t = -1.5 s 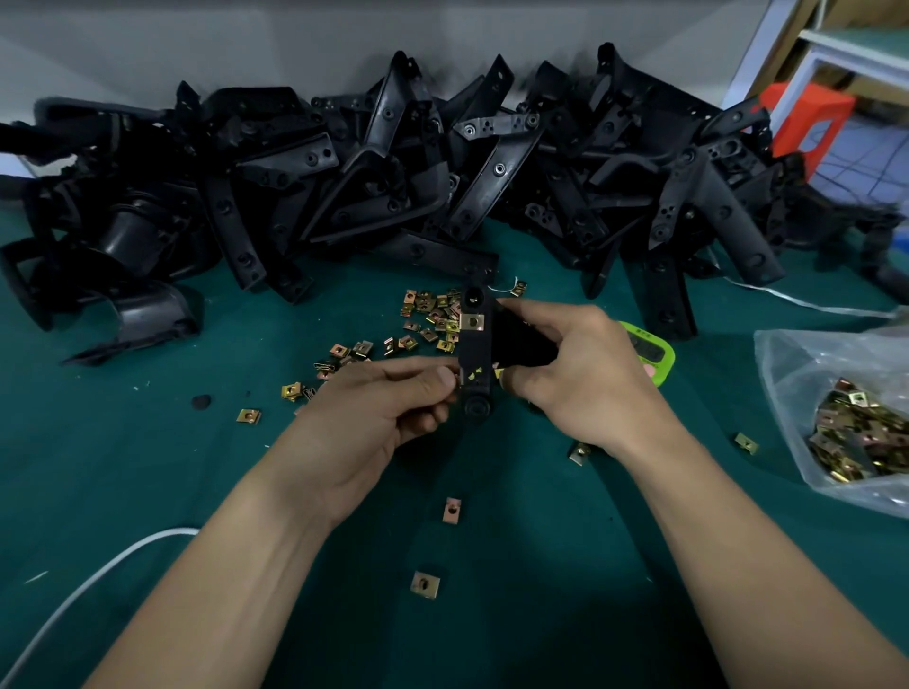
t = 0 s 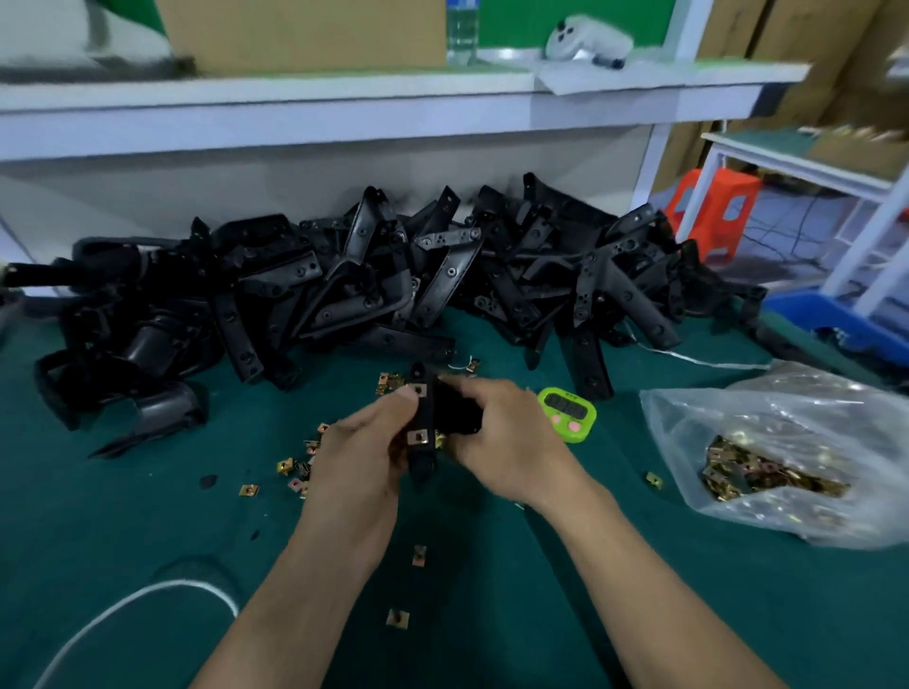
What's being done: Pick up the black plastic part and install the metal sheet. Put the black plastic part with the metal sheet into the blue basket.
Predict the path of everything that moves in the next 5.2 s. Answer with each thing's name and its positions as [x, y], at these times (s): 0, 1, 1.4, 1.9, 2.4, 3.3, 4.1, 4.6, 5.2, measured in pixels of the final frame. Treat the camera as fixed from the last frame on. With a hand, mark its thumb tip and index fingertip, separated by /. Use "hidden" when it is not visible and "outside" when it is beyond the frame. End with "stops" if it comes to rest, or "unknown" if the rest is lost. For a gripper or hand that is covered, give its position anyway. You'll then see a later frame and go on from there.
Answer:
black plastic bracket: [438, 415] outside hidden hidden hidden hidden hidden hidden hidden
black plastic bracket: hidden hidden hidden [590, 360] [384, 320] hidden hidden [442, 376] [436, 387]
left hand: [412, 394]/[440, 397] outside outside [453, 267]/[458, 280] [304, 413]/[312, 401] [386, 440]/[374, 370] [309, 381]/[290, 432] [293, 419]/[300, 421] [324, 405]/[335, 401]
right hand: [454, 440]/[424, 399] outside outside [588, 301]/[576, 271] [512, 310]/[493, 310] [442, 431]/[437, 387] [451, 431]/[428, 359] [454, 413]/[464, 381] [447, 419]/[448, 389]

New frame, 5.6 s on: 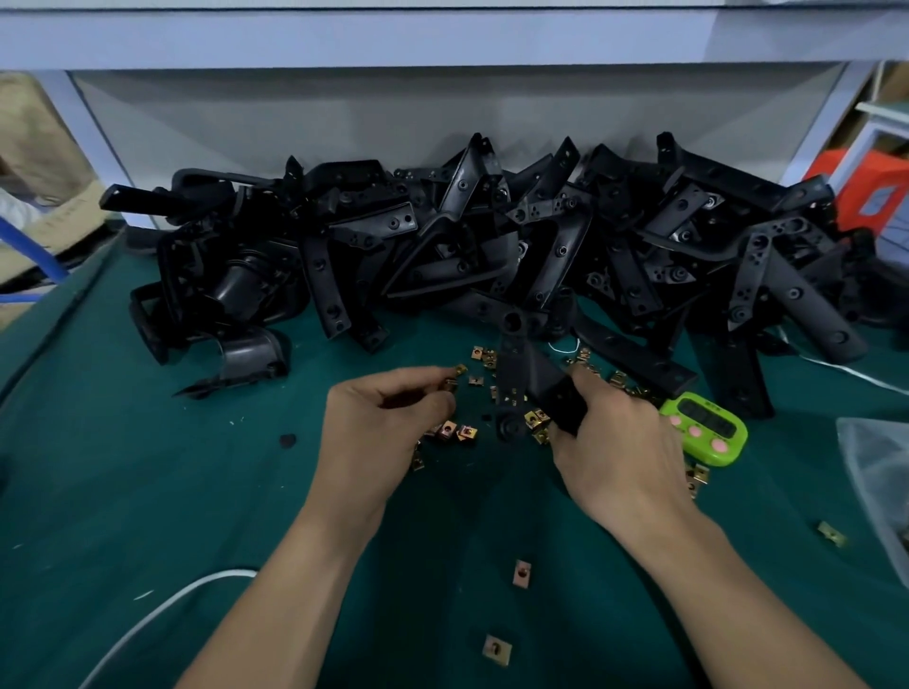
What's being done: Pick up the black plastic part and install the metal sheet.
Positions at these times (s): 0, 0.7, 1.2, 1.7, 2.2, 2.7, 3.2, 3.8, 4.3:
black plastic bracket: [540, 378] [564, 361] [539, 397] [540, 396] [538, 398] [543, 394] [538, 397] [539, 400] [534, 408]
brass metal clip: hidden [472, 403] [464, 401] [477, 389] [484, 390] [476, 381] [477, 383] [487, 388] [501, 399]
left hand: [453, 396]/[455, 368] [485, 414]/[481, 388] [465, 419]/[480, 377] [465, 385]/[482, 396] [474, 384]/[489, 406] [464, 374]/[478, 395] [464, 377]/[479, 394] [475, 381]/[491, 402] [492, 393]/[497, 430]
right hand: [554, 420]/[556, 378] [512, 417]/[526, 432] [595, 432]/[570, 413] [590, 433]/[560, 402] [594, 432]/[563, 407] [589, 432]/[563, 405] [591, 434]/[558, 406] [596, 433]/[564, 407] [608, 439]/[574, 427]

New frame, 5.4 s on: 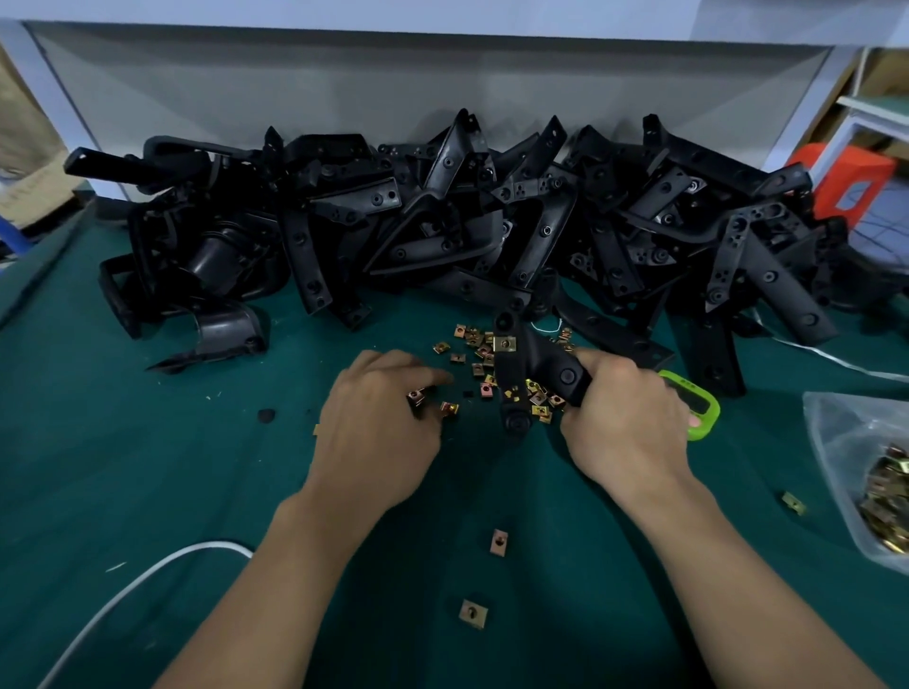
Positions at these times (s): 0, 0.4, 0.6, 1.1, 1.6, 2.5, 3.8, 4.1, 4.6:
brass metal clip: [498, 541] [498, 541] [498, 541] [498, 541] [497, 486] [495, 392] [501, 395] [501, 399] [502, 406]
left hand: [430, 403]/[448, 376] [429, 371]/[440, 381] [455, 384]/[461, 395] [534, 511]/[523, 471] [489, 432]/[491, 424] [488, 383]/[471, 388] [492, 377]/[503, 403] [493, 380]/[503, 409] [497, 401]/[501, 426]
right hand: [585, 404]/[560, 381] [583, 409]/[556, 382] [578, 411]/[549, 380] [578, 407]/[559, 383] [580, 408]/[562, 388] [573, 406]/[560, 389] [581, 402]/[561, 383] [593, 404]/[567, 386] [572, 418]/[564, 406]

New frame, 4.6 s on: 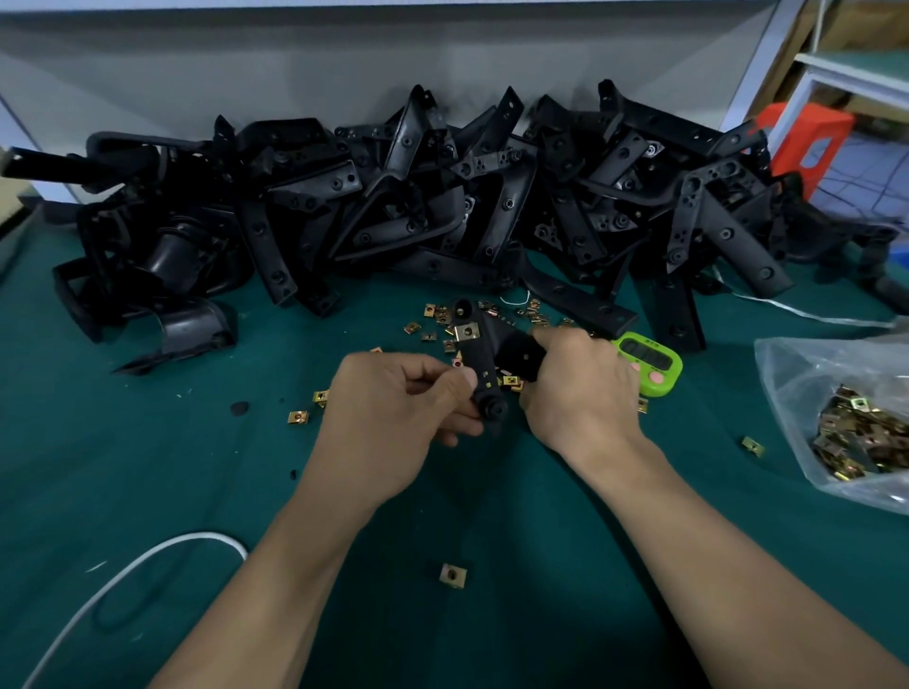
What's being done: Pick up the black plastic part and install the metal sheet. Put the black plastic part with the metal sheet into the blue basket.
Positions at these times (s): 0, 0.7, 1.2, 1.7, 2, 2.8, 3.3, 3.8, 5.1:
black plastic bracket: [501, 351] [483, 343] [496, 340] [889, 262] outside hidden hidden hidden hidden
black plastic bracket: [577, 301] [577, 301] [577, 301] hidden hidden hidden hidden hidden [475, 377]
brass metal clip: [467, 331] [447, 317] [456, 314] [782, 202] hidden hidden hidden hidden hidden
left hand: [463, 373]/[469, 396] [420, 320]/[473, 377] [458, 352]/[481, 374] [756, 248]/[799, 247] outside [617, 187]/[635, 173] [272, 371]/[258, 343] [384, 385]/[402, 361] [384, 380]/[392, 362]
right hand: [542, 385]/[532, 373] [533, 383]/[519, 366] [552, 370]/[533, 352] outside outside [734, 258]/[717, 241] [482, 301]/[479, 248] [515, 288]/[543, 249] [487, 387]/[467, 361]

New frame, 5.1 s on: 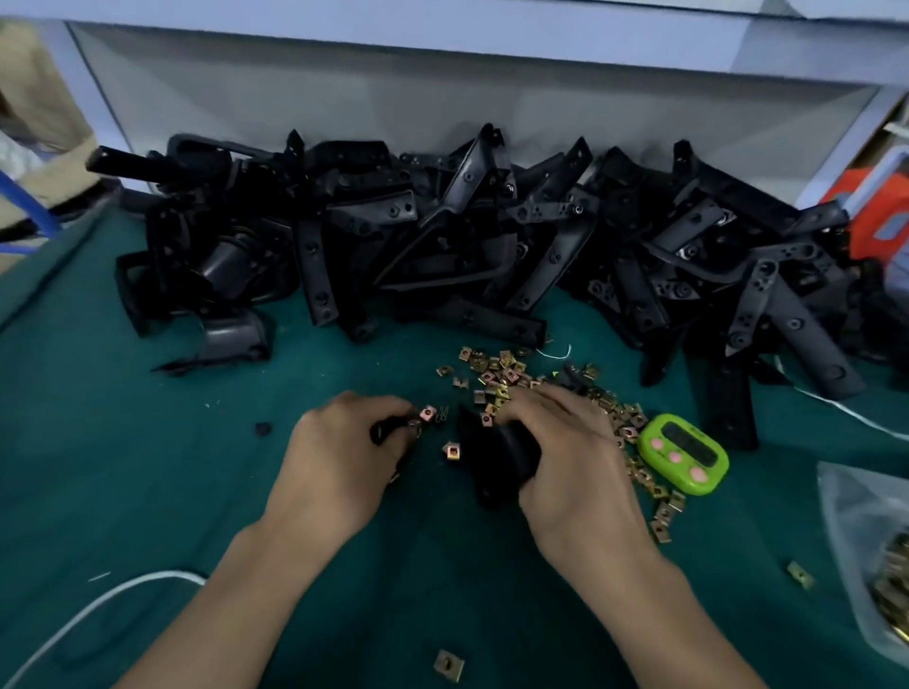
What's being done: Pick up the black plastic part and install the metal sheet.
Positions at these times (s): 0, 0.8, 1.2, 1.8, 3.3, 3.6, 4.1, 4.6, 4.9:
black plastic bracket: [504, 455] [529, 486] [496, 505] [510, 587] stops
brass metal clip: hidden hidden hidden hidden [478, 468] [482, 476] [476, 445] [479, 458] [474, 464]
left hand: [408, 425]/[419, 407] [417, 417]/[400, 392] [445, 425]/[428, 411] [474, 425]/[479, 425] [474, 483]/[483, 452] [475, 479]/[481, 463] [477, 450]/[470, 436] [481, 468]/[480, 460] [470, 472]/[474, 468]
right hand: [513, 453]/[497, 425] [506, 497]/[510, 374] [488, 505]/[483, 370] [446, 473]/[446, 462] [478, 487]/[481, 469] [483, 500]/[486, 481] [468, 470]/[471, 450] [464, 475]/[475, 466] [454, 491]/[472, 473]

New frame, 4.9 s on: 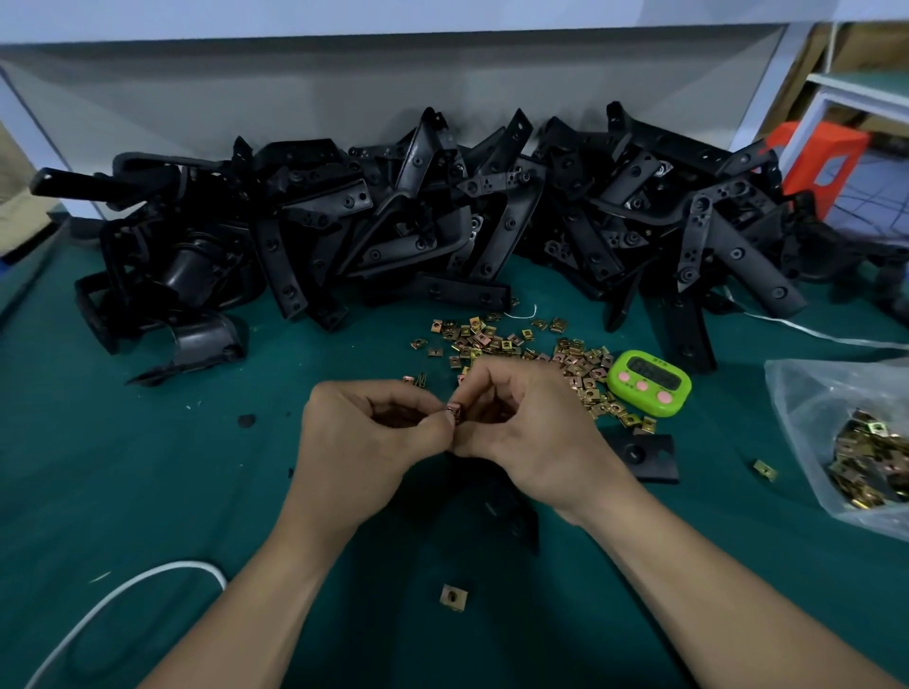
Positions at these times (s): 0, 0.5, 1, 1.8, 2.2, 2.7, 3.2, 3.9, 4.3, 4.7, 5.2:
black plastic bracket: [511, 494] [511, 494] [511, 494] [511, 494] [511, 494] [511, 494] [521, 459] [504, 406] [503, 411] [500, 412] [499, 419]
brass metal clip: [453, 411] [453, 403] [413, 379] hidden hidden hidden hidden hidden hidden hidden hidden
brass metal clip: hidden hidden hidden hidden hidden [459, 383] [451, 388] [440, 395] [459, 401] [465, 406] [466, 409]
left hand: [450, 419]/[453, 414] [449, 412]/[452, 404] [410, 384]/[412, 375] [425, 423]/[430, 407] [437, 402]/[440, 363] [430, 385]/[434, 365] [432, 381]/[438, 386] [432, 400]/[442, 365] [451, 404]/[456, 394] [460, 406]/[466, 396] [461, 410]/[465, 399]
right hand: [438, 440]/[451, 420] [445, 435]/[449, 415] [473, 391]/[470, 368] [488, 394]/[479, 381] [494, 370]/[477, 360] [471, 386]/[455, 381] [524, 456]/[496, 419] [529, 411]/[502, 359] [529, 405]/[506, 386] [532, 406]/[500, 383] [533, 413]/[501, 394]

